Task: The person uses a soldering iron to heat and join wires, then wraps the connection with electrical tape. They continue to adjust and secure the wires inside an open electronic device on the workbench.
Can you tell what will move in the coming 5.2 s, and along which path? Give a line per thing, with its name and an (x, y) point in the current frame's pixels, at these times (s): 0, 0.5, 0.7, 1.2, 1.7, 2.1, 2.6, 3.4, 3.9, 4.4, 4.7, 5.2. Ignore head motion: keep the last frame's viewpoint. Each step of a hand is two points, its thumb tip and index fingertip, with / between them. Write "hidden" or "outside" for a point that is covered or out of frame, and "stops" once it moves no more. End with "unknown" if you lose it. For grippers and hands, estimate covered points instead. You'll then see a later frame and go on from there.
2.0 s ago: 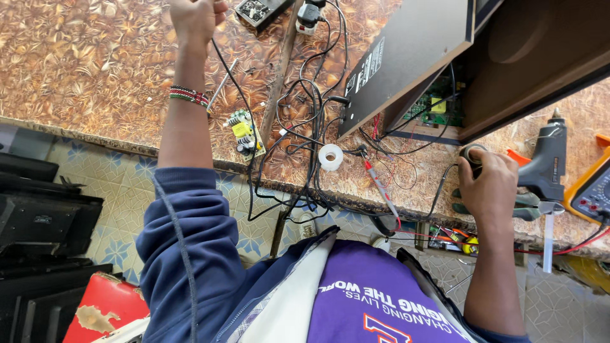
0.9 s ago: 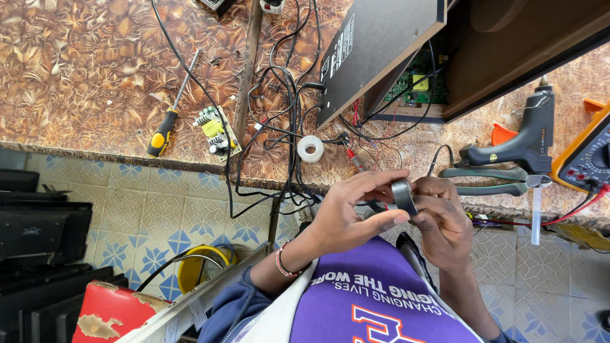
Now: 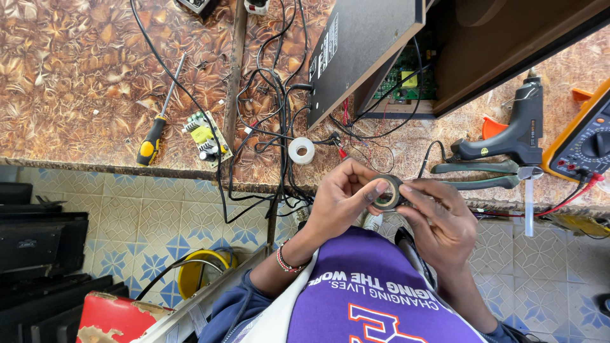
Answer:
black electrical tape roll: (385, 192) (383, 203) (388, 199) (381, 195) (383, 186) (379, 181) (379, 191) (412, 202) (411, 192) (416, 197) (415, 186) (354, 145)
thin red and black wires: (382, 152) (382, 152) (382, 152) (382, 152) (382, 152) (382, 152) (382, 152) (382, 152) (382, 152) (363, 156) (364, 151) (343, 149)
left hand: (384, 187)/(382, 177) (383, 198)/(375, 191) (386, 193)/(380, 191) (378, 186)/(374, 188) (375, 179)/(375, 176) (369, 173)/(371, 170) (371, 179)/(366, 177) (420, 218)/(415, 207) (412, 208)/(416, 195) (357, 151)/(359, 152) (361, 145)/(362, 150) (339, 155)/(344, 150)
right hand: (402, 203)/(408, 186) (400, 211)/(404, 211) (404, 210)/(407, 209) (397, 203)/(401, 196) (398, 203)/(401, 199) (396, 209)/(396, 206) (398, 214)/(399, 210) (429, 214)/(432, 216) (427, 219)/(441, 209) (415, 216)/(420, 207) (417, 205)/(412, 188) (351, 161)/(364, 150)

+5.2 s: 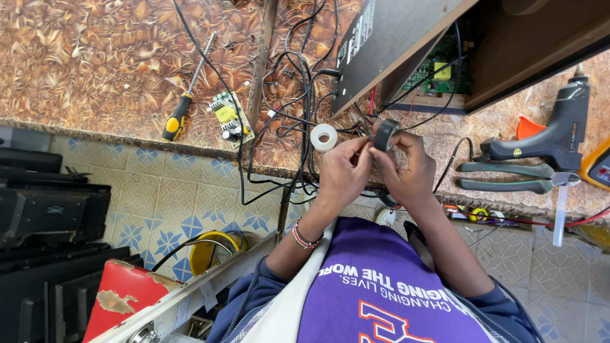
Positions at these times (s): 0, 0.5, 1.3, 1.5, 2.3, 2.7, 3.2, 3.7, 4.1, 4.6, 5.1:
black electrical tape roll: (385, 135) (389, 132) (392, 131) (395, 130) (385, 157) (382, 152) (383, 151) (382, 152) (377, 155) (379, 148) (383, 147)
left hand: (368, 145)/(373, 140) (363, 146)/(367, 146) (376, 145)/(378, 153) (377, 145)/(379, 148) (354, 144)/(370, 143) (359, 148)/(372, 141) (360, 147)/(367, 146) (364, 146)/(369, 150) (366, 149)/(370, 157) (370, 148)/(385, 157) (375, 155)/(381, 159)
right hand: (380, 151)/(395, 141) (388, 137)/(396, 137) (385, 135)/(398, 134) (384, 135)/(400, 130) (392, 169)/(392, 153) (387, 162)/(389, 145) (390, 161)/(393, 143) (388, 161)/(392, 143) (383, 150)/(378, 144) (390, 145)/(376, 140) (380, 160)/(375, 144)

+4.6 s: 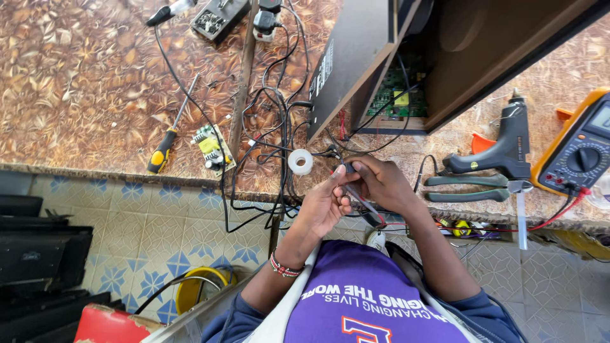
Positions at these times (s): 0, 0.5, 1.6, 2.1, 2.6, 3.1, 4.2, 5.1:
black electrical tape roll: (351, 169) (351, 167) (344, 170) (366, 177) (377, 158) (380, 155) (364, 171) (370, 164)
thin red and black wires: (343, 162) (344, 162) (337, 154) (353, 161) (357, 153) (356, 157) (346, 160) (353, 157)
left hand: (343, 169)/(358, 177) (347, 176)/(354, 179) (338, 171)/(350, 177) (353, 161)/(358, 162) (355, 157)/(359, 154) (353, 158)/(355, 154) (345, 161)/(347, 163) (353, 161)/(354, 157)
right hand: (360, 165)/(347, 162) (349, 179)/(344, 164) (342, 186)/(344, 176) (361, 191)/(367, 176) (383, 169)/(381, 154) (390, 161)/(382, 147) (361, 180)/(369, 171) (361, 164)/(366, 162)

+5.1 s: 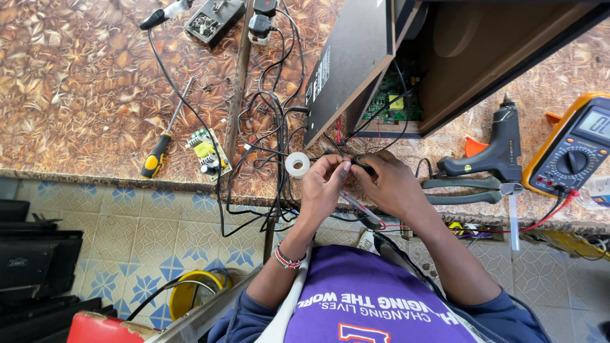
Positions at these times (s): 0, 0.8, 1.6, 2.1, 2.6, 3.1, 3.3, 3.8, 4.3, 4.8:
black electrical tape roll: (364, 167) (370, 158) (399, 173) (379, 169) hidden hidden hidden hidden hidden (389, 166)
right hand: (356, 167)/(361, 165) (365, 166)/(366, 162) (385, 191)/(388, 183) (366, 174)/(374, 157) (351, 163)/(352, 156) (358, 168)/(358, 168) (363, 164)/(360, 165) (351, 161)/(353, 156) (355, 160)/(358, 154) (356, 159)/(355, 155)

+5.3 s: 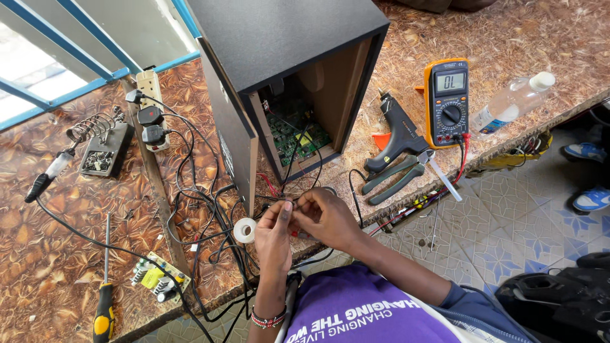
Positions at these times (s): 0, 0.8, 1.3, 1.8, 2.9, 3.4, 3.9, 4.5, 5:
thin red and black wires: (292, 202) (293, 209) (293, 211) (294, 209) (293, 213) (292, 216) (293, 218) (292, 215) (292, 212)
left hand: (288, 204)/(289, 201) (292, 210)/(296, 216) (282, 222)/(292, 213) (289, 214)/(288, 211) (294, 212)/(295, 213) (291, 218)/(295, 213) (293, 219)/(297, 223) (286, 218)/(292, 214) (292, 214)/(294, 210)
right hand: (296, 213)/(300, 201) (299, 214)/(298, 212) (303, 219)/(302, 215) (300, 213)/(304, 214) (296, 221)/(294, 218) (297, 219)/(296, 218) (300, 220)/(300, 215) (304, 217)/(302, 211) (296, 220)/(297, 215)

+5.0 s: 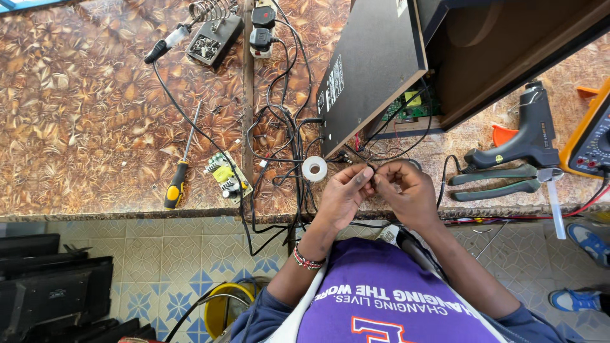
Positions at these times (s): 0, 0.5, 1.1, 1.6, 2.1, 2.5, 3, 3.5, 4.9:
black electrical tape roll: (414, 166) (414, 166) (414, 166) (414, 166) (414, 166) (414, 166) (414, 166) (414, 166) (447, 185)
thin red and black wires: (372, 169) (381, 172) (392, 175) (388, 174) (388, 172) (381, 174) (379, 174) (380, 176) (395, 159)
left hand: (370, 171)/(372, 168) (370, 176)/(371, 176) (373, 177)/(385, 169) (367, 176)/(371, 176) (368, 174)/(371, 167) (360, 174)/(364, 170) (360, 172)/(361, 178) (362, 173)/(371, 168) (432, 201)/(438, 181)
right hand: (375, 179)/(378, 175) (382, 181)/(382, 177) (390, 183)/(392, 179) (391, 182)/(391, 178) (390, 181)/(391, 178) (385, 183)/(386, 182) (378, 184)/(380, 179) (379, 185)/(380, 180) (449, 200)/(450, 190)

